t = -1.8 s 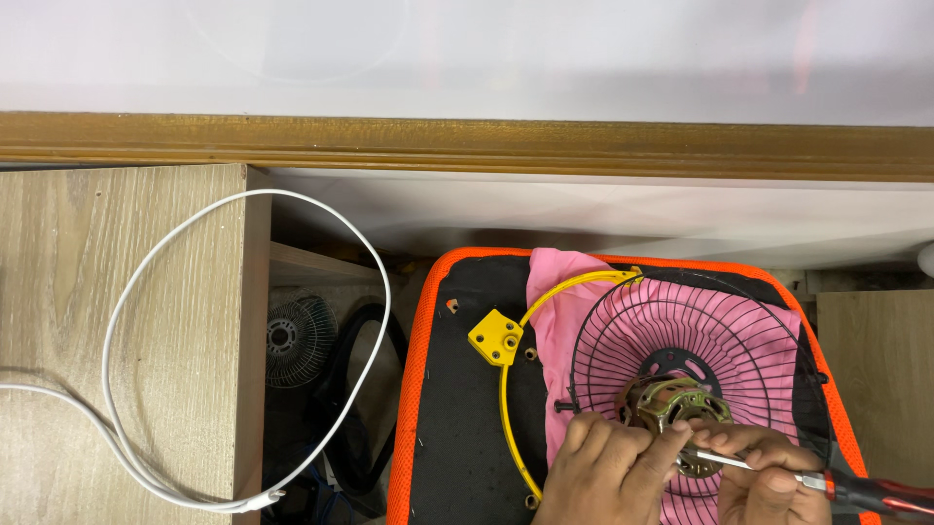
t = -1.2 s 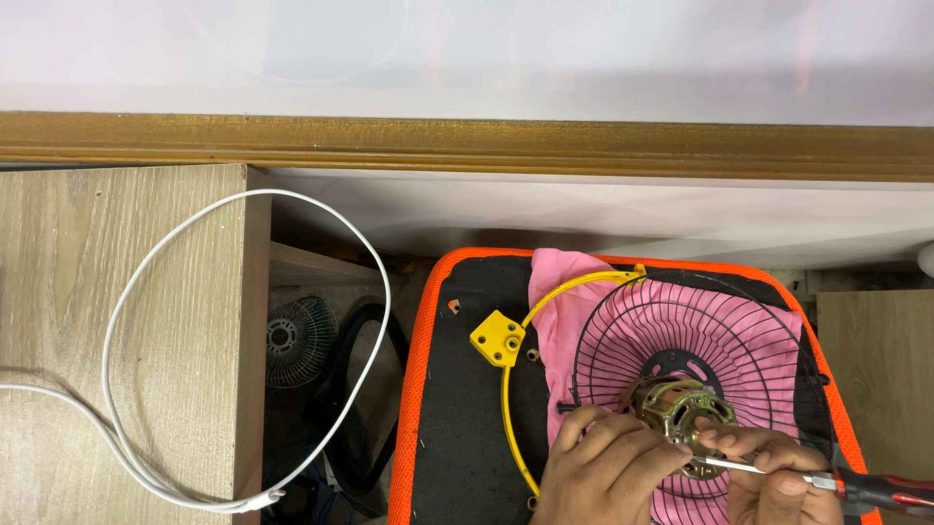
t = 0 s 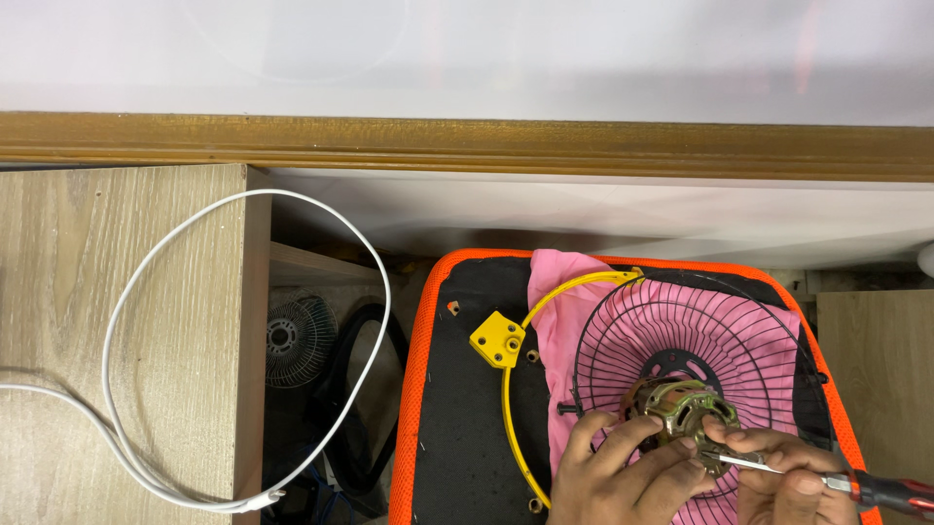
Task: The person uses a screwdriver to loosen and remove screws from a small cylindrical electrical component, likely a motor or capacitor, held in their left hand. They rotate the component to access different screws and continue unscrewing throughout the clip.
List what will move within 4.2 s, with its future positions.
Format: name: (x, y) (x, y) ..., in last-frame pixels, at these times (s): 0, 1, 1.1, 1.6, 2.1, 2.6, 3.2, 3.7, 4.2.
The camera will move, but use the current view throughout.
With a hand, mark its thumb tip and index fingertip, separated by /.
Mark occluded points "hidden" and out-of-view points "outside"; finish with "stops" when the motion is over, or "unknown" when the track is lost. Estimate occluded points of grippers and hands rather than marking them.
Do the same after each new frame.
red and black screwdriver: (846, 483) (841, 480) (841, 481) (836, 484) (826, 490) (840, 459) (837, 437) (823, 438) (820, 432)
brass-coloured fan motor: (686, 423) (683, 421) (683, 421) (682, 424) (670, 417) (671, 422) (654, 429) (646, 425) (646, 425)
left hand: (715, 486)/(686, 467) (702, 466)/(686, 445) (701, 471)/(684, 444) (696, 465)/(671, 437) (660, 450)/(663, 432) (644, 434)/(646, 416) (658, 464)/(665, 440) (649, 465)/(636, 447) (636, 472)/(622, 467)
right hand: (817, 476)/(772, 457) (800, 471)/(764, 456) (803, 475)/(764, 459) (800, 482)/(761, 462) (785, 488)/(733, 467) (815, 468)/(762, 454) (807, 440)/(763, 439) (779, 437)/(736, 436) (775, 431)/(734, 429)

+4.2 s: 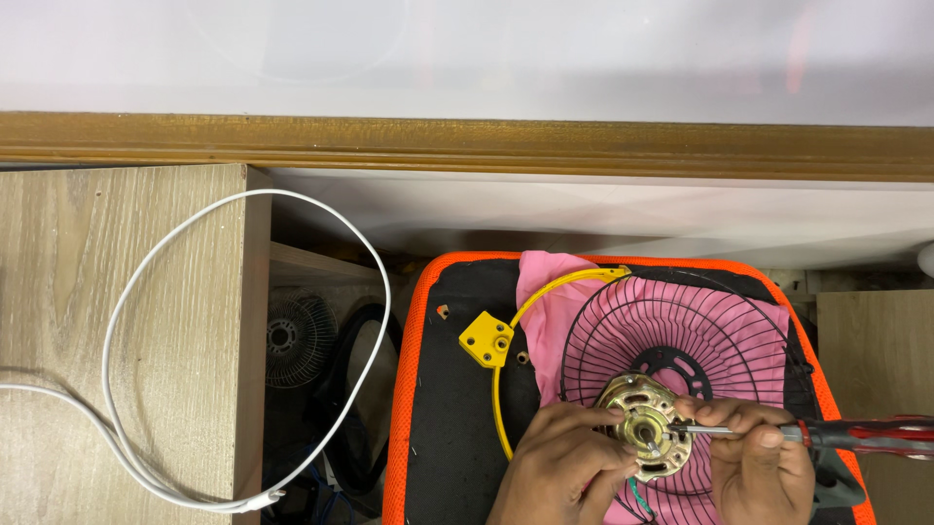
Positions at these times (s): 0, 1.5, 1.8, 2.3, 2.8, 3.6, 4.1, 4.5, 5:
red and black screwdriver: (817, 433) (743, 506) (725, 500) (757, 485) (735, 497) (786, 493) (723, 397) (700, 410) (688, 426)
brass-coloured fan motor: (644, 426) (645, 410) (645, 410) (647, 409) (649, 407) (649, 408) (647, 411) stops
left hand: (634, 472)/(620, 468) (635, 469)/(625, 403) (631, 467)/(628, 402) (632, 463)/(626, 398) (627, 464)/(623, 395) (635, 459)/(637, 403) (641, 457)/(634, 445) (637, 454)/(635, 443) (647, 455)/(635, 439)
right hand: (772, 432)/(732, 429) (670, 489)/(668, 485) (663, 488)/(655, 485) (667, 488)/(652, 480) (672, 492)/(653, 480) (708, 491)/(680, 471) (715, 438)/(692, 432) (706, 447)/(677, 422) (697, 460)/(684, 444)

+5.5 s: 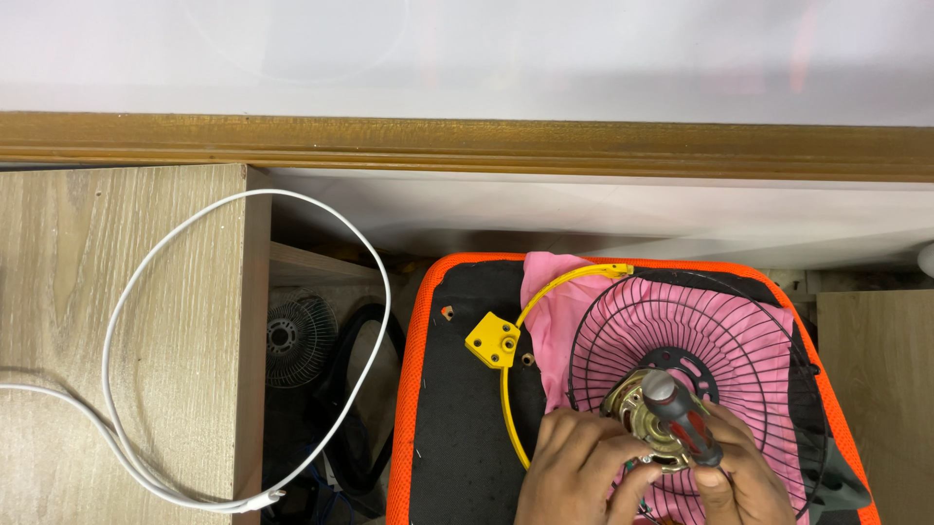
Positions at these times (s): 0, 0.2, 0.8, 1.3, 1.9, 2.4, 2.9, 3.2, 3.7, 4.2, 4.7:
left hand: (655, 472)/(641, 447) (651, 465)/(646, 448) (648, 481)/(656, 462) (657, 480)/(660, 447) (669, 468)/(651, 446) (648, 483)/(656, 459) (667, 488)/(647, 449) (663, 486)/(655, 443) (670, 468)/(658, 451) (651, 477)/(659, 452) (672, 477)/(648, 451)

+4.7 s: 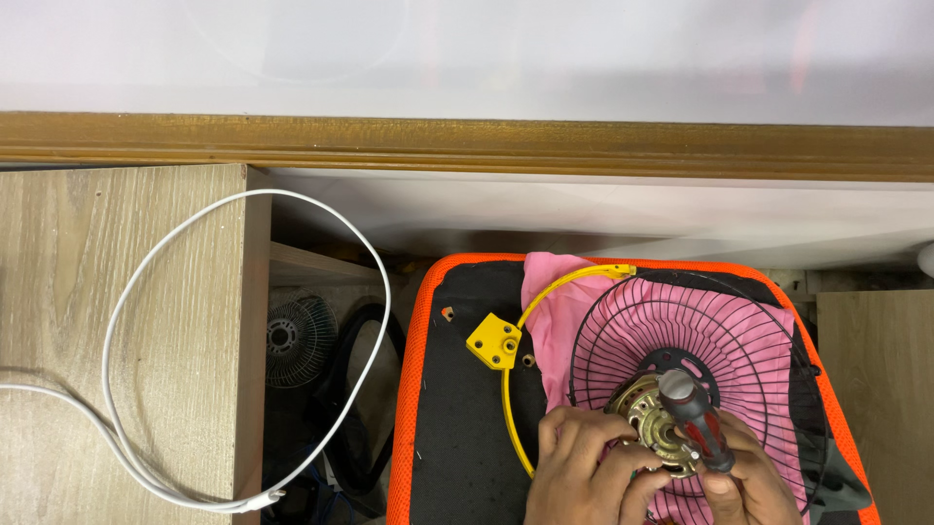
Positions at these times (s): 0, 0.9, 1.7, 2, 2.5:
left hand: (673, 478)/(648, 451) (661, 490)/(654, 451) (671, 490)/(646, 457) (659, 494)/(649, 452) (676, 481)/(649, 457)

